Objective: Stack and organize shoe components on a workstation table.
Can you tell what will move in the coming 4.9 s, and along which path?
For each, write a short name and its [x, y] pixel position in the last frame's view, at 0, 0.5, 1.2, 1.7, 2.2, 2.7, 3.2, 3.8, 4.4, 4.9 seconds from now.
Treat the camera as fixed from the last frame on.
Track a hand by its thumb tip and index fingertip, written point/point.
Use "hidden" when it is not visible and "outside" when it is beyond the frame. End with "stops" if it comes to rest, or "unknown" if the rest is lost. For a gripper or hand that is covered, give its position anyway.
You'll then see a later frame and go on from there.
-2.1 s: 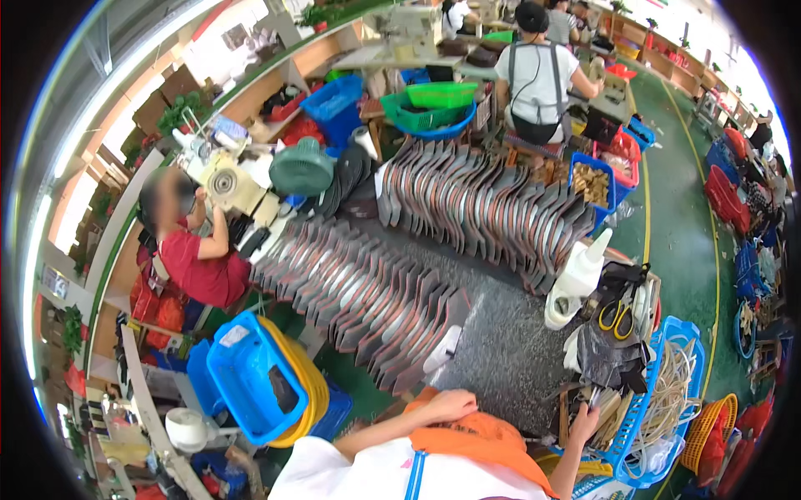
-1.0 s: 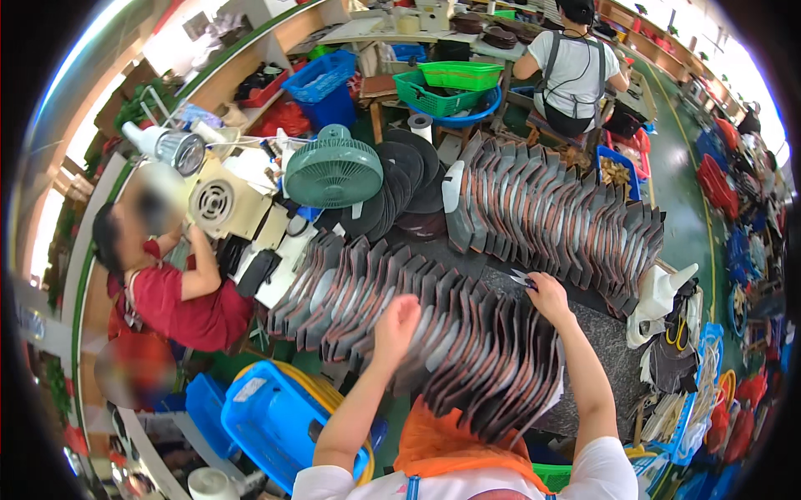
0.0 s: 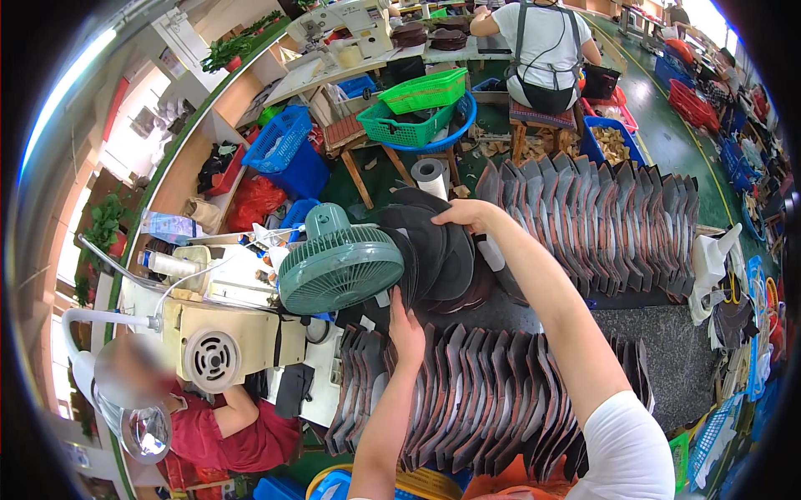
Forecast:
stack of black shoe pieces with white label: [438, 246] [438, 269] [473, 265] [481, 263] [471, 232] [556, 228] [502, 295] [540, 258] [465, 287] [435, 269]
stack of black shoe pieces: [398, 275] [398, 275] [398, 275] [398, 275] [398, 275] [398, 275] [406, 264] [425, 246] [390, 311] [390, 311]
left hand: [409, 312]/[394, 287] [422, 304]/[393, 285] [429, 299]/[406, 278] [444, 310]/[412, 280] [439, 313]/[425, 286] [475, 288]/[449, 257] [421, 289]/[407, 262] [416, 294]/[393, 269] [485, 339]/[496, 319] [445, 321]/[448, 287]
right hand: [430, 223]/[432, 222] [425, 247]/[437, 234] [484, 245]/[466, 232] [515, 250]/[507, 216] [532, 212]/[527, 192] [619, 226]/[602, 212] [541, 292]/[540, 287] [541, 266]/[517, 258] [467, 269]/[474, 259] [473, 254]/[459, 258]

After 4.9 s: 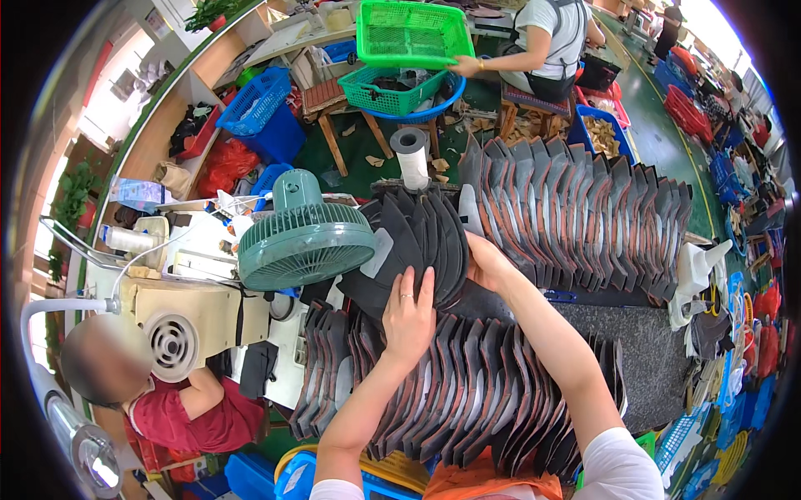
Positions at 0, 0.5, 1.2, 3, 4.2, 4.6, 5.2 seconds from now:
stack of black shoe pieces with white label: [413, 247] [405, 237] [399, 237] [408, 256] stops
white string: hidden hidden [429, 179] [439, 399] [427, 350] [481, 326] [441, 478]
left hand: [420, 303]/[426, 267] [417, 293]/[401, 254] [423, 277]/[399, 245] outside [251, 450]/[259, 450] [332, 481]/[336, 473] [289, 437]/[302, 425]
right hand: [454, 233]/[439, 235] [434, 175]/[434, 174] [431, 175]/[436, 174] [432, 299]/[417, 309] [419, 185]/[404, 192] [477, 330]/[467, 333] [580, 431]/[570, 427]

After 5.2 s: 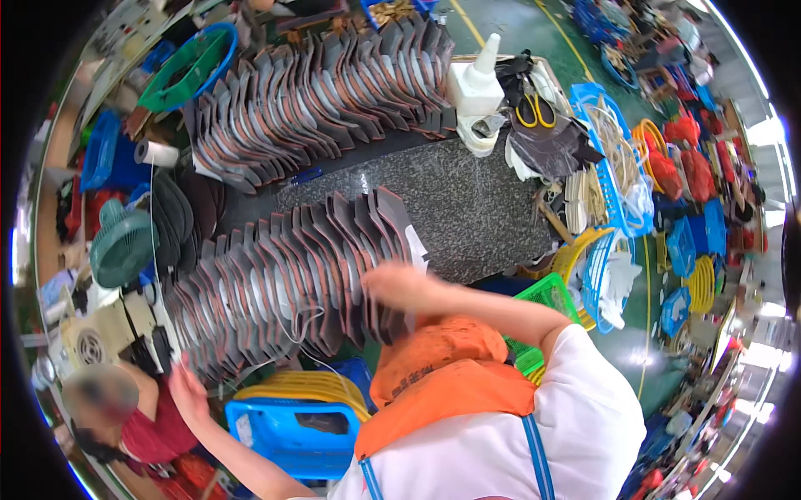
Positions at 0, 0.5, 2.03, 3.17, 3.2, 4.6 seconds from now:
blue thread snips: [304, 176] [299, 173] hidden [261, 239] [253, 235] [366, 421]
white string: [257, 369] [265, 401] [230, 339] [200, 258] [205, 277] [391, 445]
left hand: [168, 375]/[176, 365] outside [281, 400]/[273, 391] [181, 272]/[190, 256] [191, 300]/[198, 282] outside
right hand: [373, 294]/[364, 293] [313, 171]/[315, 165] [247, 256]/[247, 259] [273, 236]/[272, 261] [265, 213]/[265, 240] [388, 347]/[390, 343]

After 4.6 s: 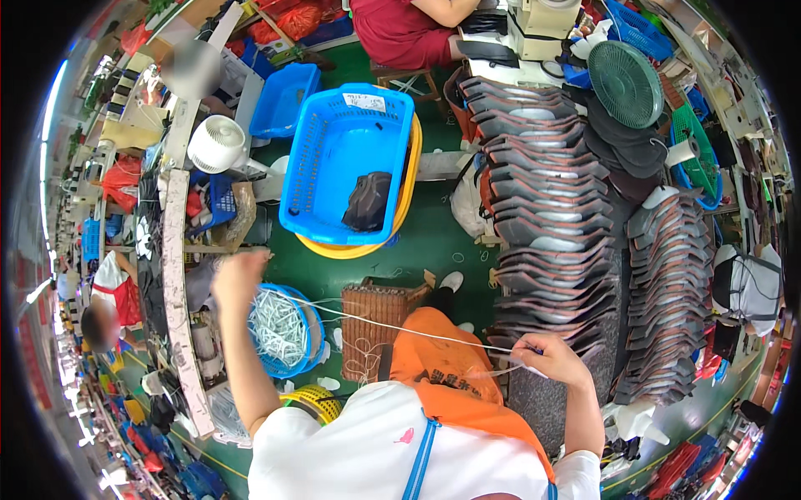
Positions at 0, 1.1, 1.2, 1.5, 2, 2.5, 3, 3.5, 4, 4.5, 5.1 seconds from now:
blue thread snips: [511, 357] [580, 372] [580, 359] [576, 343] [548, 350] [512, 357] [541, 356] [566, 354] [578, 331] [574, 328] [567, 323]
white string: [394, 327] [541, 360] [543, 354] [536, 346] [511, 347] [503, 351] [523, 353] [535, 344] [537, 333] [485, 328] [535, 328]
left hand: [261, 256]/[253, 265] [513, 359]/[513, 353] [510, 355]/[516, 343] [503, 345]/[504, 336] [489, 336]/[486, 332] [503, 343]/[503, 340] [523, 352]/[526, 347] [507, 336]/[514, 330] [499, 326]/[496, 319] [480, 323]/[480, 318] [513, 323]/[506, 316]
right hand: [518, 354]/[515, 352] [566, 370]/[563, 369] [573, 360]/[571, 360] [573, 345]/[576, 346] [551, 355]/[562, 345] [507, 366]/[513, 352] [537, 362]/[536, 354] [559, 360]/[559, 355] [581, 336]/[589, 329] [499, 344]/[508, 330] [570, 327]/[574, 327]

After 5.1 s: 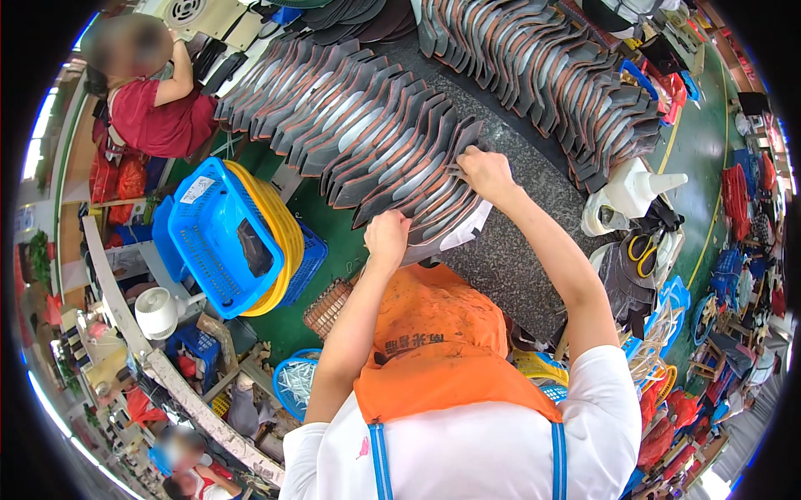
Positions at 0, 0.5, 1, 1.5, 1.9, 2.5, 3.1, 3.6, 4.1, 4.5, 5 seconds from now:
blue thread snips: [456, 171] [450, 176] [443, 181] [471, 162] [461, 160] hidden hidden hidden [447, 153] hidden hidden
white string: [432, 204] [384, 237] [423, 196] [447, 194] [442, 194] [409, 238] [374, 289] [419, 189] [417, 187] [379, 215] [375, 232]
left hand: [408, 220]/[400, 220] [371, 241]/[367, 237] [408, 212]/[409, 205] [421, 226]/[423, 214] [420, 225]/[420, 212] [421, 226]/[423, 213] [423, 227]/[419, 217] [394, 209]/[393, 201] [390, 215]/[384, 213] [364, 228]/[351, 224] [369, 229]/[366, 222]
right hand: [461, 172]/[466, 168] [405, 240]/[397, 222] [444, 190]/[444, 191] [472, 175]/[473, 172] [465, 169]/[469, 166] [456, 165]/[466, 158] [429, 233]/[425, 224] [448, 169]/[451, 165] [447, 157]/[453, 149] [421, 180]/[419, 164] [382, 242]/[376, 227]

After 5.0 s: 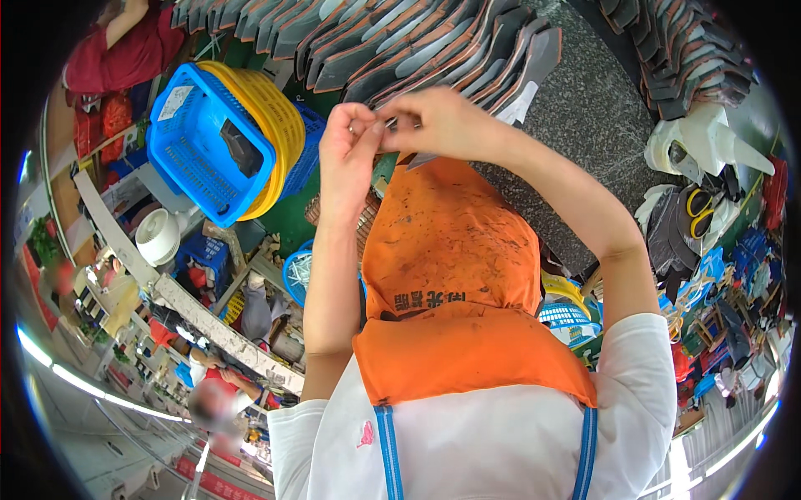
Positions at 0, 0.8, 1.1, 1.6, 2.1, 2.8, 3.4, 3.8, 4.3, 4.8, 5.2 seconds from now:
blue thread snips: hidden outside outside [480, 8] [381, 79] [464, 6] [365, 85] [402, 28] outside [380, 36] [321, 119]
white string: [383, 126] [406, 77] [336, 160] [431, 47] [338, 141] [426, 47] [342, 138] [350, 120] [351, 107] [315, 138] [326, 169]
left hand: [375, 122]/[370, 114] [365, 100]/[353, 103] [347, 110]/[340, 104] [389, 83]/[383, 68] [349, 99]/[340, 92] [397, 74]/[396, 71] [346, 98]/[343, 92] [355, 78]/[350, 71] [346, 61]/[329, 60] [309, 84]/[304, 78] [306, 117]/[330, 126]
right hand: [393, 141]/[385, 118] [468, 7]/outside [389, 101]/[377, 77] [475, 15]/[485, 12] [407, 76]/[388, 54] [470, 7]/[472, 1] [388, 86]/[378, 70] [377, 73]/[381, 70] outside [330, 84]/[333, 65] [329, 111]/[343, 106]

